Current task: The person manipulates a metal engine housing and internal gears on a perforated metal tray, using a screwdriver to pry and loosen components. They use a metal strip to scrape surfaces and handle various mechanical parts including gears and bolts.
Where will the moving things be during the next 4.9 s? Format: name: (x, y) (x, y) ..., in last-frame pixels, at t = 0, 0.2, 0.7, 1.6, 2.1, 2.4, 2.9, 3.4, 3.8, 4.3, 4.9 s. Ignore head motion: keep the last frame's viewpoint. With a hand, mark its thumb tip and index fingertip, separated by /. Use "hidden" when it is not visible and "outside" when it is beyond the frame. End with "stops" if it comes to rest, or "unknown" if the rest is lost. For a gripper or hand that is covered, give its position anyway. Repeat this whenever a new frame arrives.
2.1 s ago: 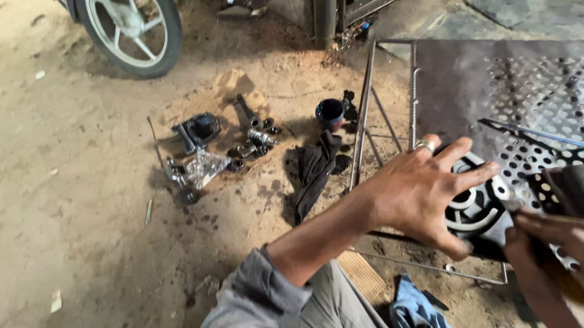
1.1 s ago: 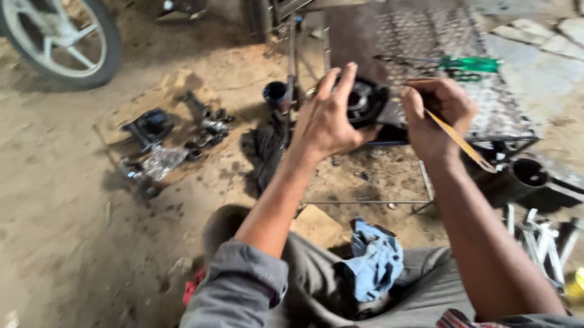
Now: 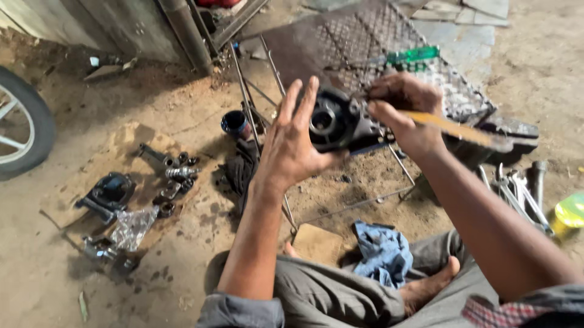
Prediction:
round dark metal engine housing cover: (327, 119) (323, 126) (323, 133) (321, 139) (324, 139) (321, 136) (322, 134) (320, 133) (319, 123) stops
yellow and blue metal scraper strip: (440, 123) (434, 126) (438, 138) (420, 115) (437, 106) (451, 132) (450, 151) (459, 168) (498, 178) (480, 232) (470, 238)
left hand: (342, 160)/(308, 77) (334, 169)/(301, 77) (323, 173)/(298, 84) (312, 178)/(297, 86) (313, 176)/(299, 87) (309, 172)/(302, 85) (312, 174)/(302, 84) (314, 173)/(300, 86) (319, 163)/(287, 83) (385, 284)/(377, 279) (366, 272)/(363, 260)
right hand: (374, 103)/(376, 95) (375, 113)/(380, 97) (375, 133)/(375, 118) (356, 123)/(355, 106) (374, 114)/(371, 98) (391, 145)/(388, 130) (392, 150)/(393, 138) (400, 153)/(404, 136) (457, 162)/(446, 163) (436, 218)/(428, 216) (444, 226)/(440, 229)

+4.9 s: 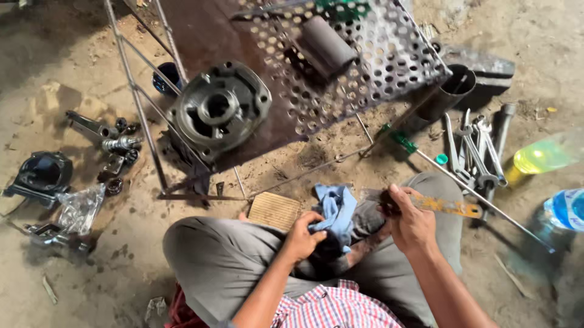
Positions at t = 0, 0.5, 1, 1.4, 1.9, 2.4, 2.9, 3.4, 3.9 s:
round dark metal engine housing cover: (220, 108) (220, 108) (220, 108) (247, 99) (266, 229) (284, 205) (308, 211) (303, 212) (300, 211)
yellow and blue metal scraper strip: (422, 202) (378, 216) (437, 212) (400, 212) (314, 177) (388, 250) (375, 276) (352, 279) (360, 277)
blue cloth rag: (335, 215) (332, 230) (312, 186) stops
left hand: (324, 235)/(322, 223) (320, 236)/(315, 222) (294, 196)/(259, 154) (262, 141)/(256, 36) (274, 267)/(270, 197) (298, 228)/(287, 170) (329, 227)/(293, 182) (330, 222)/(290, 190) (336, 224)/(291, 189)
right hand: (396, 190)/(393, 193) (343, 220)/(344, 220) (396, 195)/(390, 188) (367, 199)/(358, 193) (318, 189)/(323, 185) (356, 237)/(351, 212) (333, 249)/(332, 234) (325, 240)/(326, 224) (326, 237)/(328, 227)

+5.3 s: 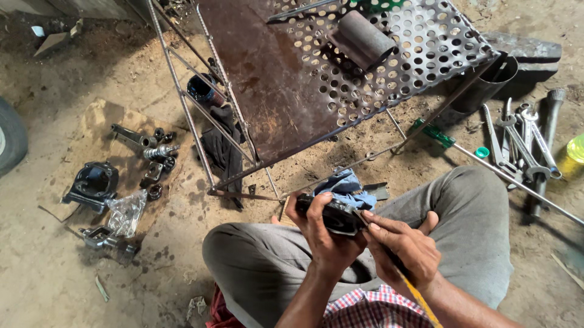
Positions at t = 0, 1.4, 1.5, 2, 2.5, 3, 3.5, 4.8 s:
yellow and blue metal scraper strip: (405, 279) (407, 291) (403, 292) (396, 285) (410, 287) (391, 294) (393, 292) (391, 288)
left hand: (363, 217)/(329, 194) (362, 227)/(327, 191) (365, 229)/(327, 192) (370, 225)/(328, 196) (359, 246)/(337, 186) (373, 247)/(341, 188) (358, 244)/(337, 179) (366, 227)/(334, 196)
right hand: (368, 228)/(375, 223) (366, 246)/(372, 237) (365, 247)/(368, 237) (366, 237)/(371, 229) (370, 245)/(375, 237) (364, 252)/(365, 235) (367, 245)/(365, 230) (361, 238)/(369, 228)

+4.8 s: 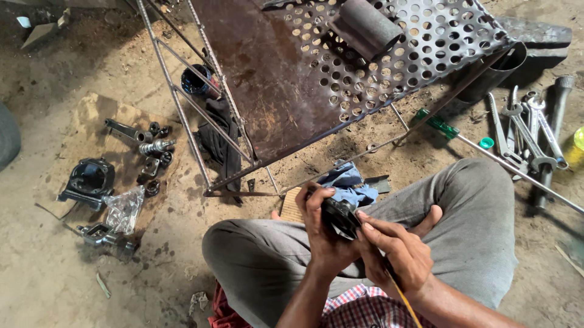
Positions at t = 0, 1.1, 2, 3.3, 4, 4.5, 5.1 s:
round dark metal engine housing cover: (339, 217) (332, 215) (341, 231) (342, 232) (294, 99) (270, 103) (263, 88)
yellow and blue metal scraper strip: (395, 284) (399, 286) (441, 201) (414, 183) (488, 212) (426, 175) (318, 152)
left hand: (368, 222)/(334, 191) (364, 219)/(325, 195) (340, 268)/(357, 189) (329, 262)/(360, 197) (315, 140)/(292, 6) (311, 132)/(266, 43) (302, 130)/(221, 23)
right hand: (363, 233)/(371, 224) (360, 237)/(363, 226) (396, 204)/(399, 194) (380, 189)/(386, 189) (419, 187)/(417, 175) (387, 163)/(385, 143) (270, 117)/(269, 101)

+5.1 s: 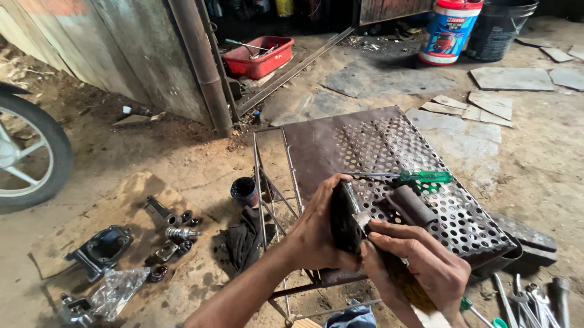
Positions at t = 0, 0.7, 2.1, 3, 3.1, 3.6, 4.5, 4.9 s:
round dark metal engine housing cover: (346, 217) (344, 224) (350, 227) (353, 228) (352, 229) (351, 222) stops
yellow and blue metal scraper strip: (406, 281) (400, 275) (404, 266) (411, 268) (413, 265) (411, 280) (407, 281) (416, 274)
left hand: (359, 254)/(341, 174) (363, 268)/(330, 178) (367, 275)/(345, 184) (368, 279)/(344, 182) (369, 281)/(345, 184) (364, 275)/(332, 181) (363, 274)/(335, 177) (367, 277)/(343, 180)
right hand: (369, 245)/(374, 235) (363, 234)/(367, 227) (366, 230)/(370, 223) (368, 241)/(368, 227) (371, 236)/(371, 229) (383, 251)/(387, 247) (374, 246)/(374, 240) (370, 239)/(372, 227)

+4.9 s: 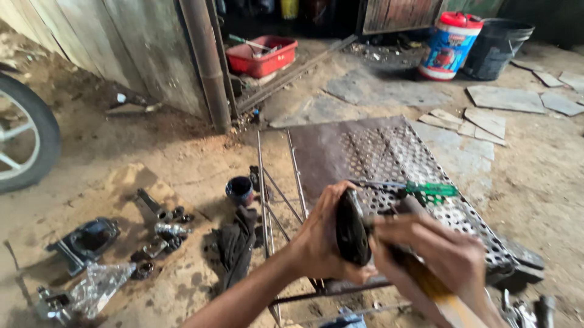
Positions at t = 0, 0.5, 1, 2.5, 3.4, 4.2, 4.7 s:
round dark metal engine housing cover: (351, 228) (352, 230) (348, 229) (341, 224) (347, 224) (330, 210) (306, 227)
yellow and blue metal scraper strip: (425, 281) (423, 275) (420, 277) outside outside outside outside
left hand: (368, 281)/(348, 182) (367, 273)/(355, 185) (370, 278)/(357, 186) (338, 277)/(338, 188) (362, 250)/(334, 204) (318, 205)/(311, 199) (279, 191)/(307, 198)
right hand: (379, 243)/(381, 231) (377, 237)/(380, 223) (374, 225)/(376, 219) (428, 301)/(420, 298) (421, 305)/(408, 303) (416, 311)/(405, 310) (428, 305)/(425, 286)

